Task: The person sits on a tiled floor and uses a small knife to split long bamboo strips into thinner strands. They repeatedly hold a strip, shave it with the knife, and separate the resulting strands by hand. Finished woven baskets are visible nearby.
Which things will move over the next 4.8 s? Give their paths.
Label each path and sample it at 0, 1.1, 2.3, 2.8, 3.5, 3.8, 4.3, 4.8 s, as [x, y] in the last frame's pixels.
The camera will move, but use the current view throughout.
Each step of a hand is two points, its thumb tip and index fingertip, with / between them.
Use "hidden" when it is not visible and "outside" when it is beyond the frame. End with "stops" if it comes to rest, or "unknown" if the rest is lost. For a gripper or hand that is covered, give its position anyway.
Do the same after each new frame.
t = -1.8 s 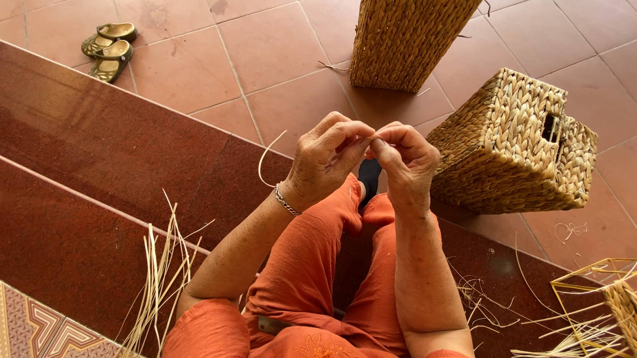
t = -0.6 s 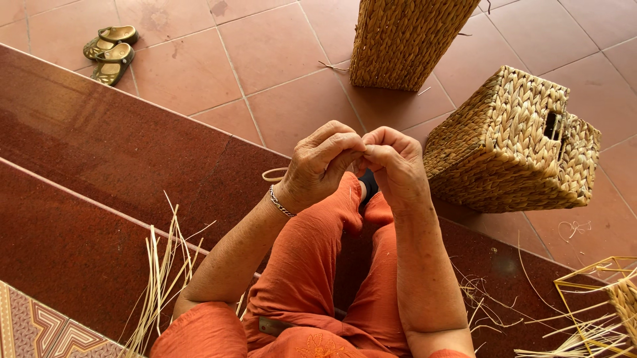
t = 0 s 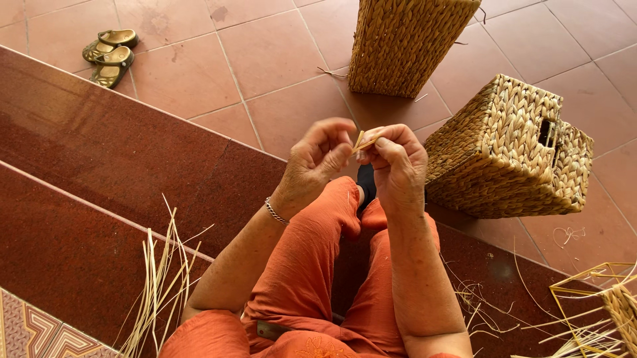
thin split bamboo strip: [362, 142] [257, 185] [355, 212] [353, 199] [354, 176] [357, 170] [340, 157] [345, 154]
left hand: [345, 150]/[347, 132] [344, 352]/[334, 350] [350, 214]/[349, 208] [341, 200]/[336, 191] [350, 180]/[346, 175] [346, 176]/[346, 170] [333, 160]/[330, 159] [333, 159]/[332, 158]
right hand: [382, 140]/[378, 139] outside [436, 111]/[416, 115] [369, 185]/[356, 191] [369, 128]/[361, 139] [381, 118]/[375, 128] [343, 149]/[335, 149] [350, 129]/[345, 135]

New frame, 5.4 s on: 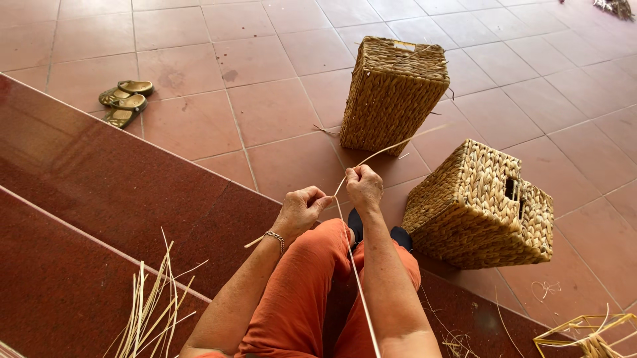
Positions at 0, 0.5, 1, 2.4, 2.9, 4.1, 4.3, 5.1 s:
thin split bamboo strip: [335, 197] [322, 189] [329, 190] [321, 196] [314, 205] [321, 194] [305, 159] [268, 206]
left hand: [331, 199]/[328, 204] [320, 188]/[318, 190] [323, 189]/[324, 192] [323, 191]/[317, 203] [320, 199]/[313, 201] [312, 181]/[310, 186] [278, 171]/[279, 178] [265, 214]/[267, 218]
right hand: [345, 161]/[349, 166] [338, 155]/[321, 166] [325, 170]/[322, 178] [308, 170]/[306, 183] [306, 172]/[308, 185] [312, 173]/[319, 180] [334, 164]/[335, 172] [283, 203]/[280, 201]

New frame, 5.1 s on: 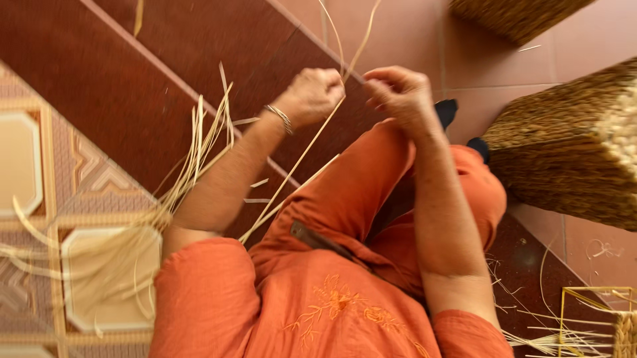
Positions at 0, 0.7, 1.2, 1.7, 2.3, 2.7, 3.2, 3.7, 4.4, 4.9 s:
thin split bamboo strip: [345, 78] [82, 260] hidden hidden hidden hidden hidden hidden hidden hidden
long thick bamboo strip: [289, 179] [289, 179] [289, 179] [289, 179] [289, 179] [262, 196] [298, 154] [388, 182] [442, 219] [439, 218]
wooden-handled knife: [333, 249] [333, 249] [333, 249] [333, 249] [326, 253] [337, 261] [390, 253] [386, 238] [416, 255] [438, 255]
bunch of thin bamboo strands: [174, 194] [174, 194] [104, 211] [144, 196] [159, 187] stops
left hand: [340, 87]/[340, 91] [123, 281]/[124, 286] [203, 252]/[193, 205] [218, 199]/[170, 146] [260, 214]/[244, 206] [260, 199]/[259, 197] [277, 176]/[283, 178] [355, 199]/[359, 196] [367, 221]/[372, 220] [335, 224]/[338, 222]
right hand: [369, 79]/[365, 76] [382, 79]/[381, 76] [391, 85]/[394, 83] [452, 128]/[455, 126] [372, 269]/[375, 238] [373, 278]/[372, 266] [430, 255]/[431, 246] [392, 227]/[402, 186] [395, 242]/[394, 215] [413, 239]/[415, 216]

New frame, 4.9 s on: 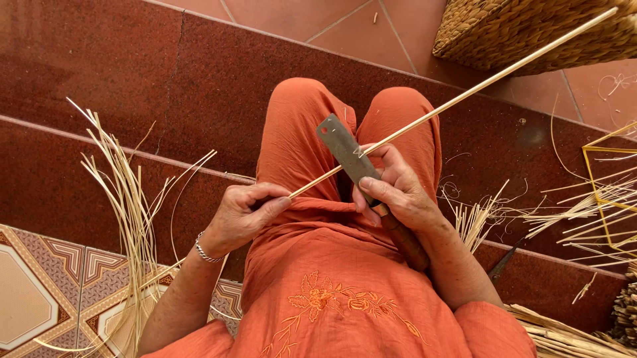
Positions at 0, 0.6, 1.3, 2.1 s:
wooden-handled knife: [372, 196] [394, 174] [386, 176] [438, 153]
left hand: [287, 203]/[290, 198] [243, 214]/[250, 210] [284, 198]/[290, 190] [266, 174]/[273, 171]
right hand: [365, 180]/[360, 154] [391, 156]/[391, 130] [383, 163]/[380, 138] [444, 142]/[438, 92]

